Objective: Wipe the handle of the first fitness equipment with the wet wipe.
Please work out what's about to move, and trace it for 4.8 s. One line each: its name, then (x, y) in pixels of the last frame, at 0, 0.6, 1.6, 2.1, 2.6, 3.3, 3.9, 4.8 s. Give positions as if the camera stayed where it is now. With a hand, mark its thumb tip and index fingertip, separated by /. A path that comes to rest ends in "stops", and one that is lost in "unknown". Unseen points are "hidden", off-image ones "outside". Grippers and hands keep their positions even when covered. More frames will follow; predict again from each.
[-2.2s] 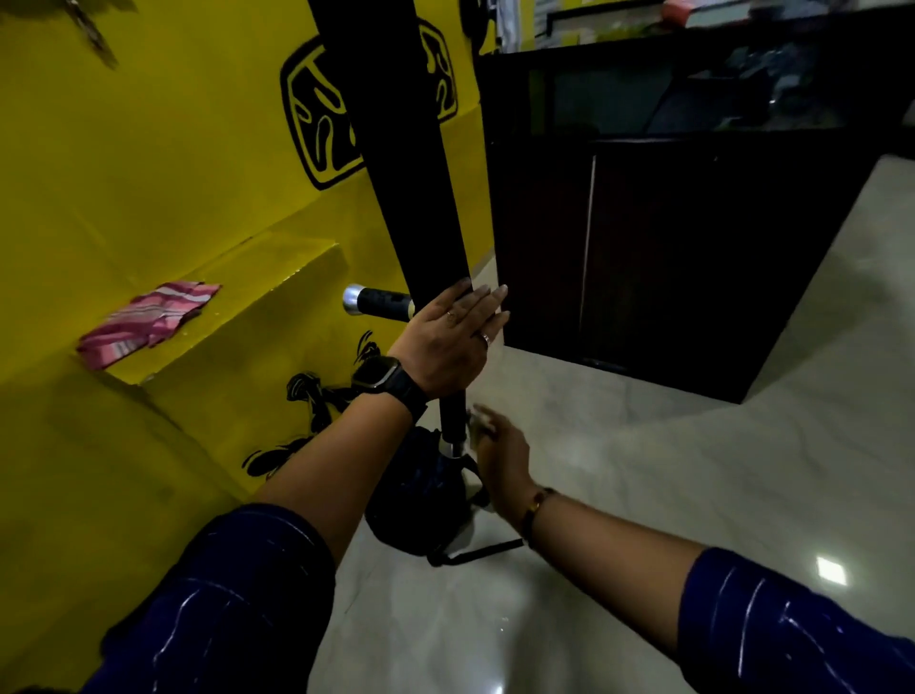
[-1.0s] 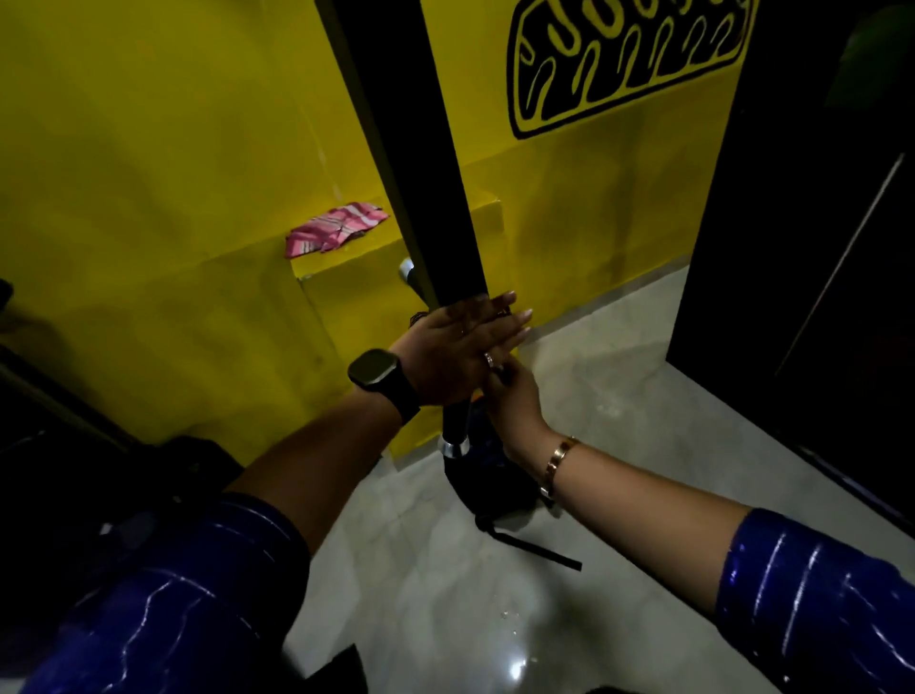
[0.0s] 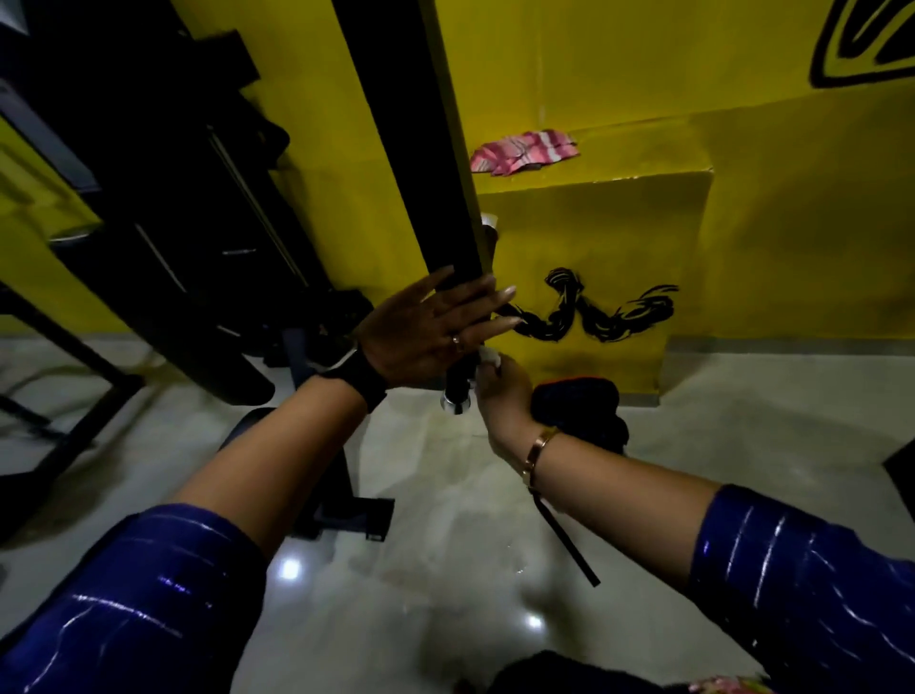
white wet wipe: (488, 358) (483, 346) (499, 405) (484, 393) (471, 381) stops
left hand: (479, 325)/(516, 296) (475, 330)/(507, 288) (502, 301)/(507, 278) (519, 294)/(519, 268) (512, 295)/(508, 271) (506, 298)/(506, 275) stops
right hand: (487, 357)/(473, 363) (482, 350)/(483, 324) (496, 400)/(494, 399) unknown

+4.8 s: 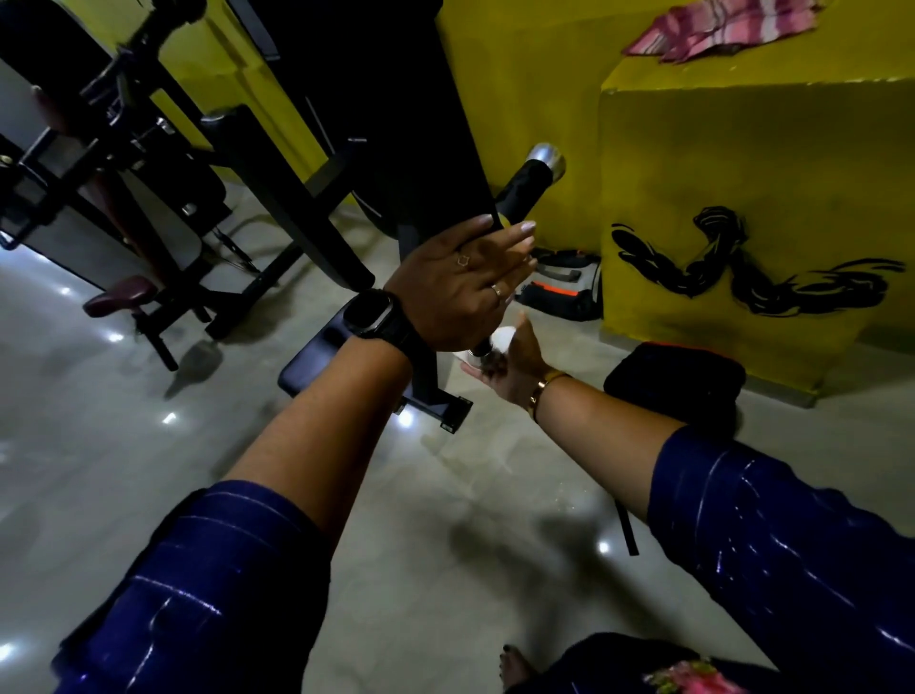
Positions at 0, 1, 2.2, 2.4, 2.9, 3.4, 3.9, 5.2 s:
white wet wipe: (499, 342) (490, 347) (483, 365) (522, 339) (504, 218) (515, 235) (516, 204) (502, 198)
left hand: (507, 269)/(522, 242) (508, 271)/(522, 241) (507, 268)/(517, 244) (494, 262)/(529, 228) (491, 256)/(481, 176) (498, 251)/(456, 164) (495, 255)/(465, 175) (501, 227)/(466, 136)
right hand: (528, 314)/(480, 331) (502, 319)/(470, 323) (493, 330)/(467, 355) (527, 317)/(522, 326) (524, 254)/(500, 190) (563, 256)/(512, 201) (551, 248)/(519, 185) (553, 201)/(505, 175)

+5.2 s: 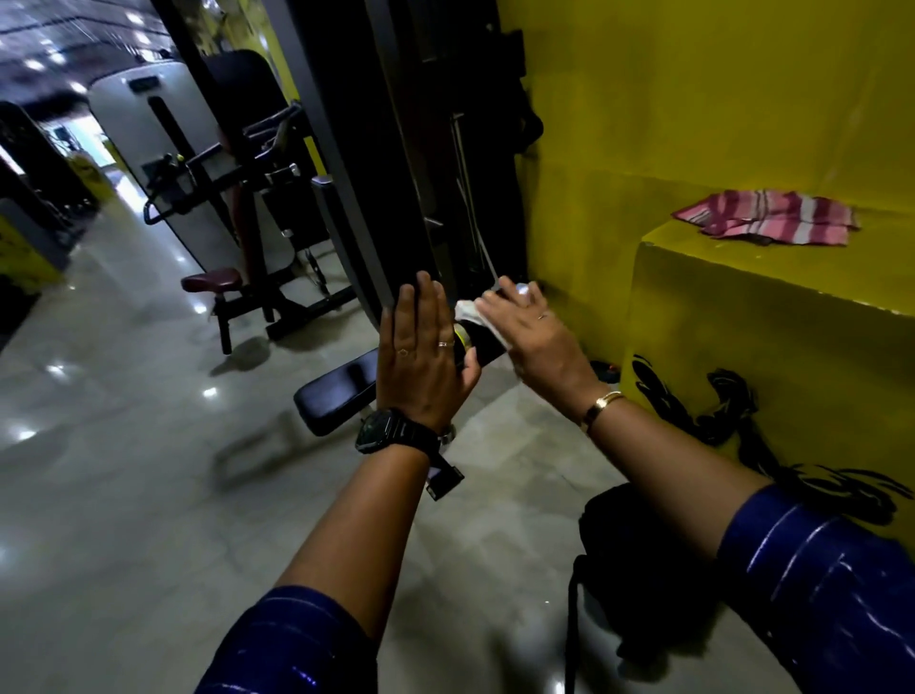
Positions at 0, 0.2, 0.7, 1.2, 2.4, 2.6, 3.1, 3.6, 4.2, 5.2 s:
white wet wipe: (475, 316) (467, 324) (478, 319) (517, 287) (497, 292) (537, 297) (535, 304) (527, 287) (492, 288) (462, 306)
left hand: (465, 339)/(431, 275) (465, 337)/(430, 277) (464, 337)/(429, 277) (464, 335)/(428, 276) (464, 338)/(432, 277) (465, 340)/(431, 276) (465, 338)/(431, 276) (463, 336)/(431, 275) (459, 337)/(434, 278) (458, 362)/(445, 297)
right hand: (513, 331)/(483, 300) (483, 336)/(460, 303) (508, 339)/(480, 299) (525, 297)/(518, 264) (507, 276)/(497, 275) (543, 296)/(532, 285) (543, 292)/(521, 291) (537, 283)/(517, 284) (497, 301)/(487, 286) (476, 332)/(463, 303)

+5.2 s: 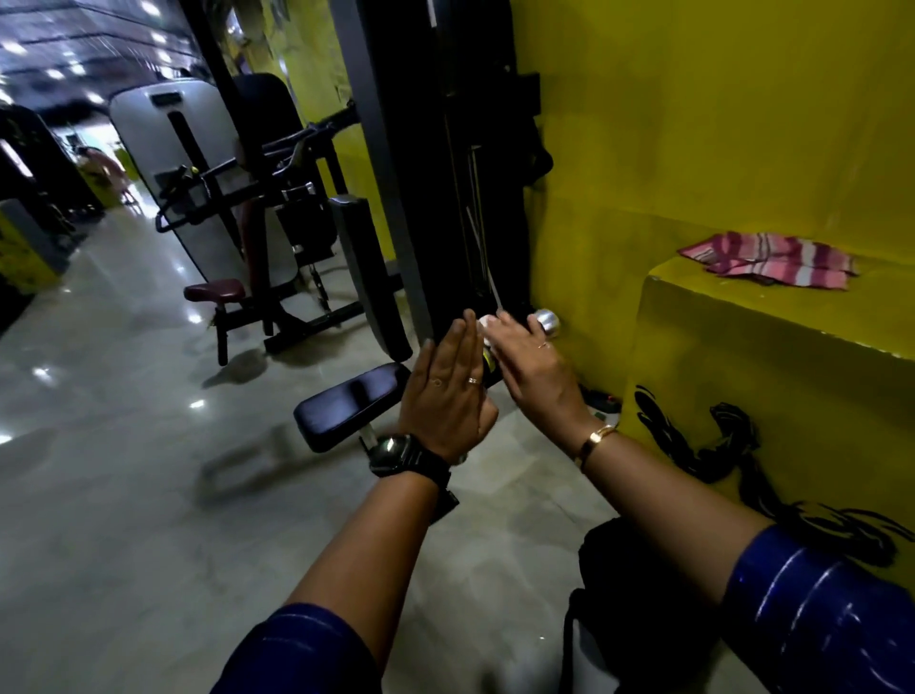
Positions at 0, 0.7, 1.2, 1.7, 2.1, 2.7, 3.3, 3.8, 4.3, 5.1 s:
white wet wipe: (488, 326) (471, 414) (426, 374) (432, 383) (445, 380) (464, 394) (432, 359) (442, 327) (465, 324) (510, 317)
left hand: (481, 380)/(477, 316) (424, 383)/(427, 334) (422, 408)/(431, 332) (417, 404)/(419, 340) (421, 403)/(431, 343) (471, 391)/(512, 340) (495, 344)/(522, 302) (505, 308)/(564, 313) (581, 275)/(574, 322) (520, 339)/(552, 289)
right hand: (500, 352)/(488, 323) (490, 404)/(484, 388) (426, 417)/(414, 384) (440, 427)/(397, 378) (437, 428)/(432, 385) (449, 430)/(452, 397) (426, 366)/(444, 351) (441, 328)/(451, 321) (520, 303)/(540, 299) (490, 334)/(516, 314)

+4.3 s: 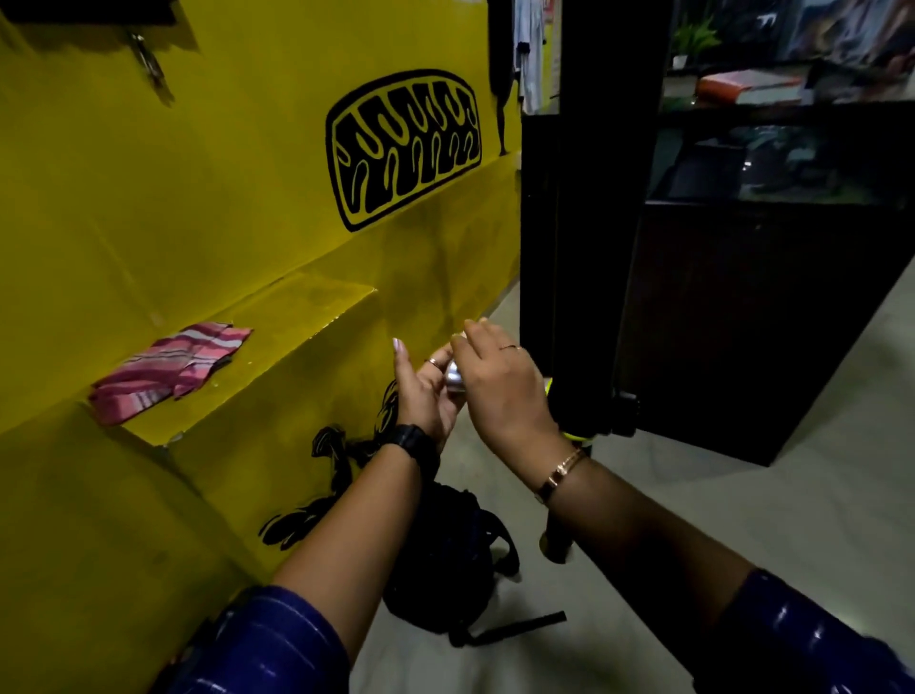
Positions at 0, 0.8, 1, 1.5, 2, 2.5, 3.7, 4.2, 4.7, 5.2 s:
white wet wipe: (492, 437) (494, 367) (506, 387) (480, 453) (512, 388) (435, 410) (451, 374) (481, 375) (517, 363) (505, 369)
left hand: (396, 341)/(465, 343) (471, 405)/(472, 319) (473, 411)/(477, 330) (471, 410)/(476, 333) (463, 389)/(473, 328) (420, 337)/(458, 324) (430, 319)/(483, 328) (470, 338)/(493, 311) (457, 358)/(473, 311) (463, 363)/(472, 312)
right hand: (468, 365)/(463, 345) (504, 400)/(494, 357) (535, 434)/(517, 386) (490, 477)/(492, 427) (494, 414)/(509, 395) (429, 429)/(433, 389) (478, 400)/(463, 376) (497, 415)/(489, 380) (534, 406)/(531, 367) (508, 400)/(503, 364)

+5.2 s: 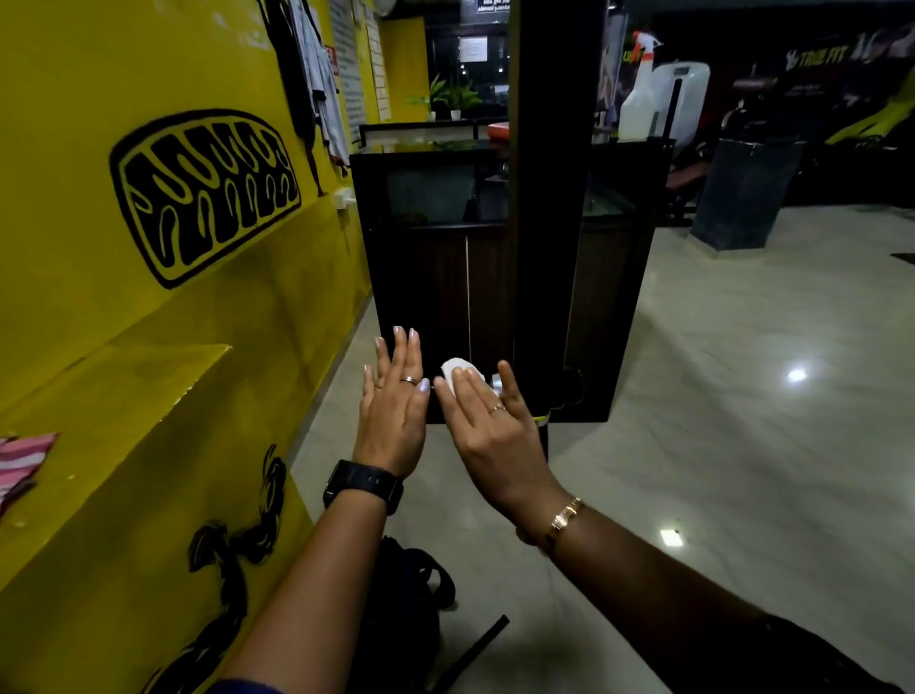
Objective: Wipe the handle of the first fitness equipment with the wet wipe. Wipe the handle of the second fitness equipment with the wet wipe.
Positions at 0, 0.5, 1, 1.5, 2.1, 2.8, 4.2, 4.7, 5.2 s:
white wet wipe: (459, 373) (479, 384) (446, 373) (474, 361) (410, 391) hidden (299, 424) (434, 584) outside
left hand: (423, 377)/(410, 328) (420, 369)/(410, 330) (414, 372)/(405, 331) (434, 389)/(409, 328) (344, 375)/(374, 354) (329, 392)/(375, 376) (279, 427)/(235, 387) (380, 595)/(371, 567) unknown
right hand: (472, 401)/(455, 370) (449, 399)/(445, 358) (446, 404)/(434, 367) (489, 403)/(469, 361) (416, 436)/(389, 404) (365, 407)/(364, 394) (301, 408)/(301, 370) (444, 531)/(413, 505) outside

